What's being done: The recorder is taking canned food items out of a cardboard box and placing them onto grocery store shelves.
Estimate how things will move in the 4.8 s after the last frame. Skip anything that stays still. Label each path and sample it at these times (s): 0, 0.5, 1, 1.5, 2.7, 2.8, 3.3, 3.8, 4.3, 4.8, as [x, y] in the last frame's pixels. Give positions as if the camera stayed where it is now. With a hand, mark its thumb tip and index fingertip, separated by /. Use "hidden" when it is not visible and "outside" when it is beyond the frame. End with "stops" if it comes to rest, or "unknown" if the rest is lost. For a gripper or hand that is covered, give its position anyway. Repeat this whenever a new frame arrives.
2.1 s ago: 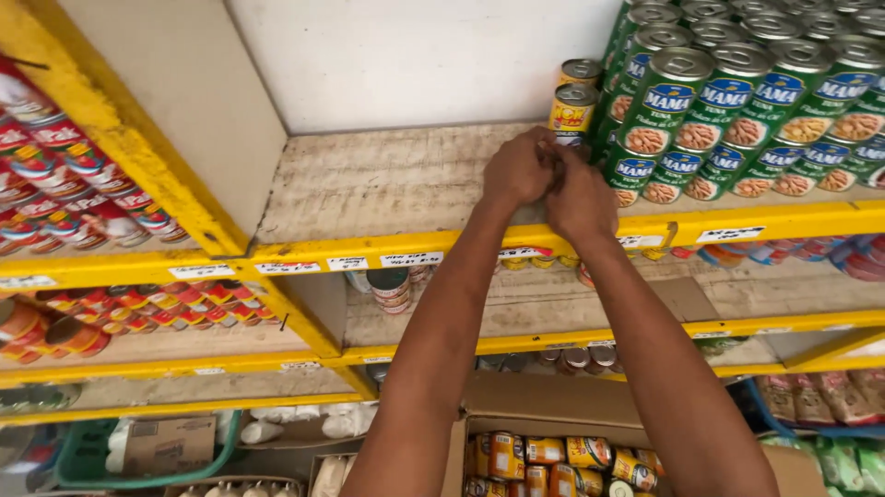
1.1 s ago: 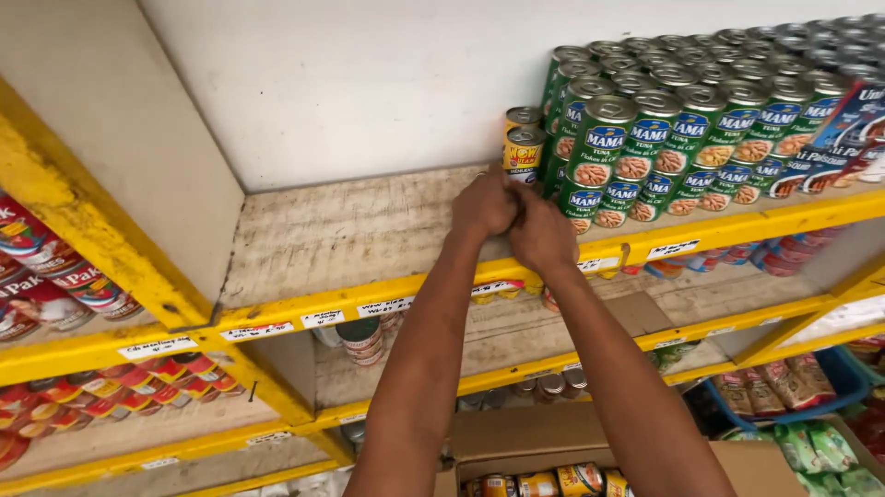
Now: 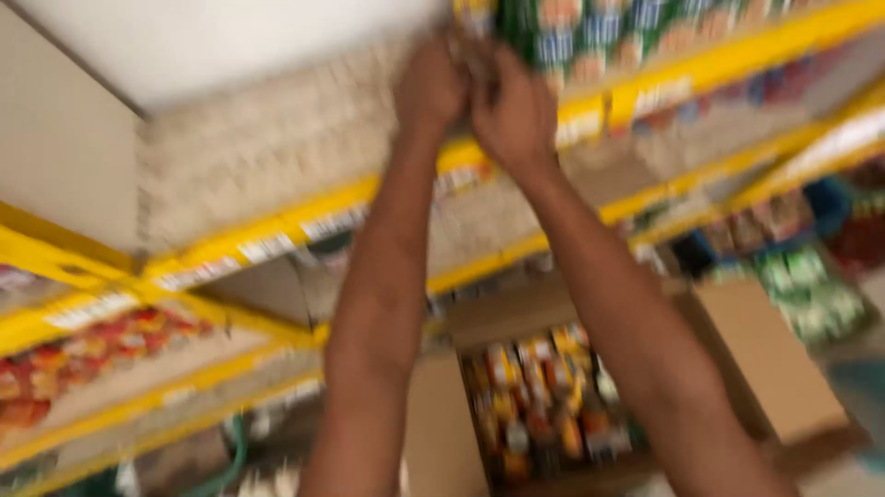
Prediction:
yellow-labeled food can: hidden hidden hidden hidden [585, 411] [579, 412] [573, 381] [560, 239] [496, 10] outside

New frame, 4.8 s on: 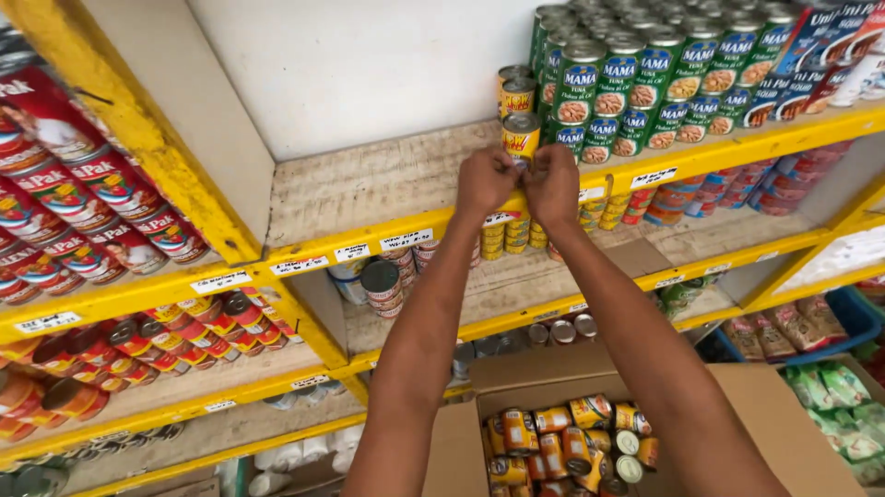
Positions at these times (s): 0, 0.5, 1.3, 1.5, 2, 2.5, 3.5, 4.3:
yellow-labeled food can: [520, 141] [526, 135] [528, 123] [528, 122] [538, 97] stops
left hand: [516, 170]/[509, 167] [518, 167]/[512, 160] [529, 171]/[519, 142] [530, 170]/[522, 143] [527, 165]/[519, 157] unknown
right hand: [524, 170]/[540, 156] [529, 175]/[536, 160] [536, 175]/[536, 147] [537, 175]/[533, 149] [538, 172]/[537, 162] [564, 265]/[567, 246] outside outside

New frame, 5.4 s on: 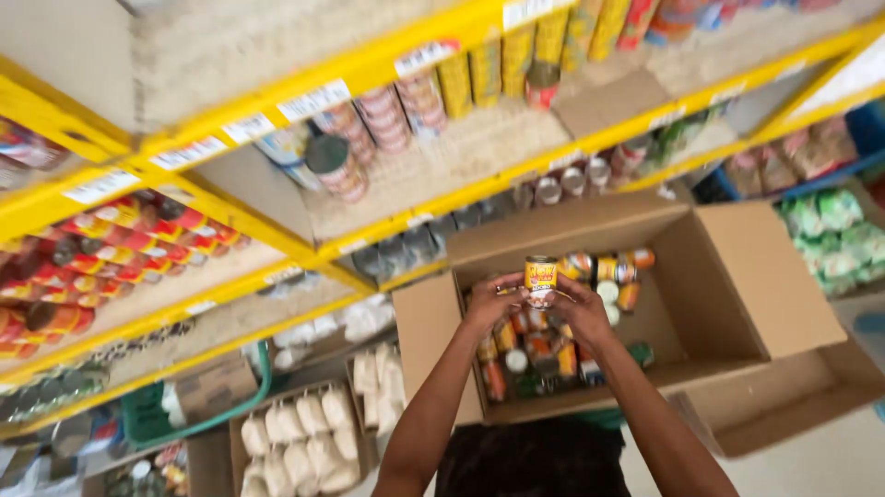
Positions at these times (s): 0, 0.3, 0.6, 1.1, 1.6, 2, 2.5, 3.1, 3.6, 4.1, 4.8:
yellow-labeled food can: [541, 280] [525, 181] [496, 11] outside outside outside outside hidden hidden hidden hidden
left hand: [526, 291]/[526, 275] [507, 208]/[501, 178] [467, 63]/[452, 4] outside outside outside outside [443, 61]/[433, 48] [526, 288]/[524, 281] [552, 341]/[547, 315] [562, 337]/[555, 329]
right hand: [549, 294]/[548, 276] [534, 212]/[543, 172] [504, 63]/outside outside outside outside outside [516, 111]/[520, 89] [601, 289]/[601, 285] [571, 339]/[562, 327] [572, 341]/[568, 333]

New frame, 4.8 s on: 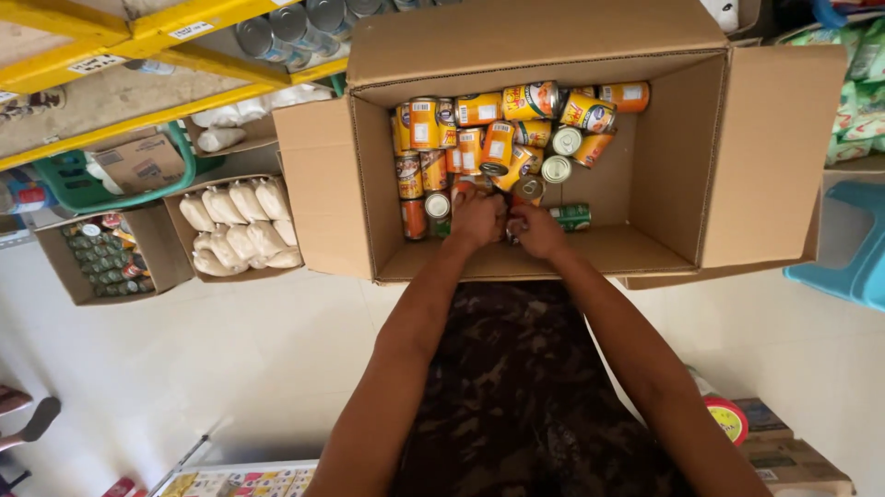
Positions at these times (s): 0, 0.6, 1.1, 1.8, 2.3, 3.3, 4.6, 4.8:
yellow-labeled food can: hidden [501, 212] [506, 220] outside hidden hidden hidden hidden
left hand: [500, 220]/[496, 207] [487, 203]/[483, 189] [483, 220]/[494, 223] [308, 49]/outside unknown
right hand: [511, 226]/[511, 213] [509, 225]/[511, 197] [510, 224]/[520, 188] [306, 1]/outside unknown

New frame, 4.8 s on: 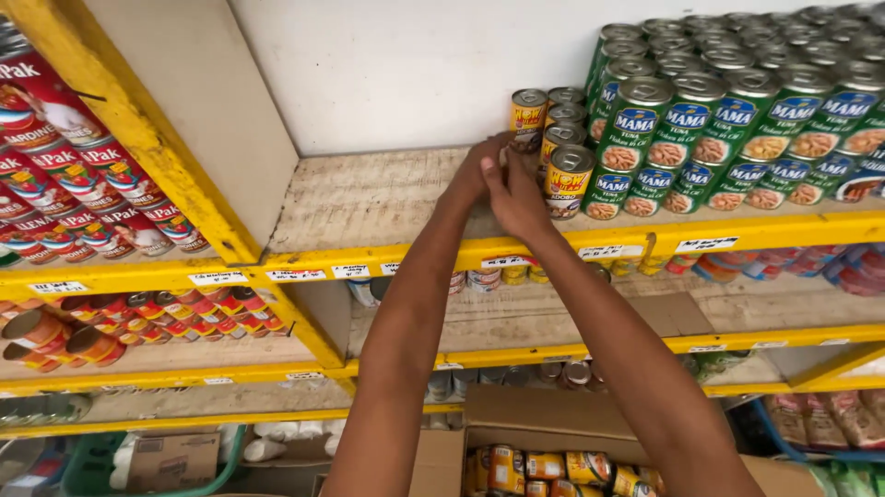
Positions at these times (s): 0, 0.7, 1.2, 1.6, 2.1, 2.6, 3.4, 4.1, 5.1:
yellow-labeled food can: [567, 181] [567, 181] [567, 181] [567, 181] [567, 181] [567, 181] [567, 181] [581, 195] [580, 193]
yellow-labeled food can: [527, 119] [528, 123] [531, 105] [535, 101] [540, 95] [536, 104] [530, 120] stops
left hand: [511, 156]/[514, 131] [529, 137]/[529, 106] [531, 129]/[553, 105] [551, 118]/[557, 118] [541, 107]/[543, 109] [552, 133]/[557, 130] [542, 166]/[565, 146] [565, 209]/[569, 171] [566, 203]/[559, 175]
right hand: [484, 160]/[506, 143] [521, 161]/[532, 156] [522, 167]/[522, 158] [522, 173]/[518, 163] [522, 170]/[516, 165] [511, 195]/[505, 177] [511, 197]/[497, 181] [499, 208]/[509, 172] [494, 207]/[501, 175]

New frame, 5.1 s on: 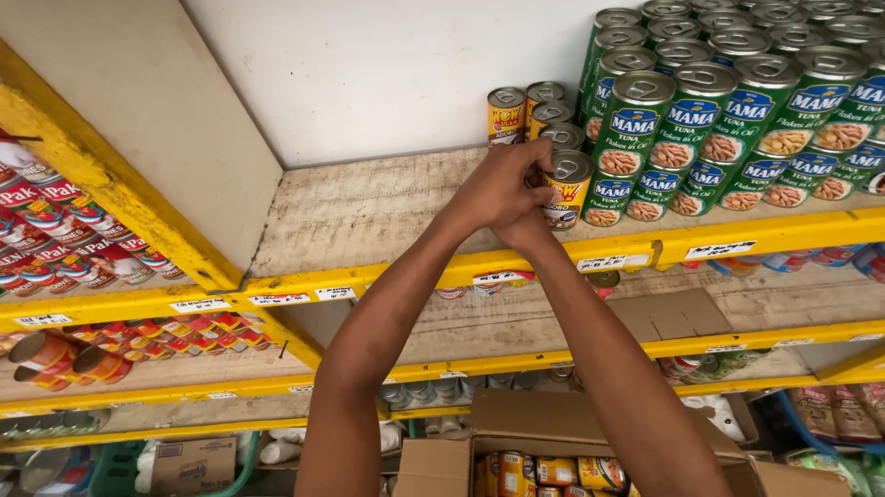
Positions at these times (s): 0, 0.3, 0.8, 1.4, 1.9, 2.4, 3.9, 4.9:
left hand: [553, 198]/[545, 169] [555, 197]/[544, 167] [537, 157]/[541, 142] [513, 133]/[520, 114] [506, 135]/[493, 115] [476, 148]/[450, 115] outside outside
right hand: [482, 200]/[489, 166] [483, 200]/[490, 166] [480, 201]/[480, 188] [482, 193]/[483, 167] [496, 161]/[501, 127] [465, 246]/[472, 202] outside outside

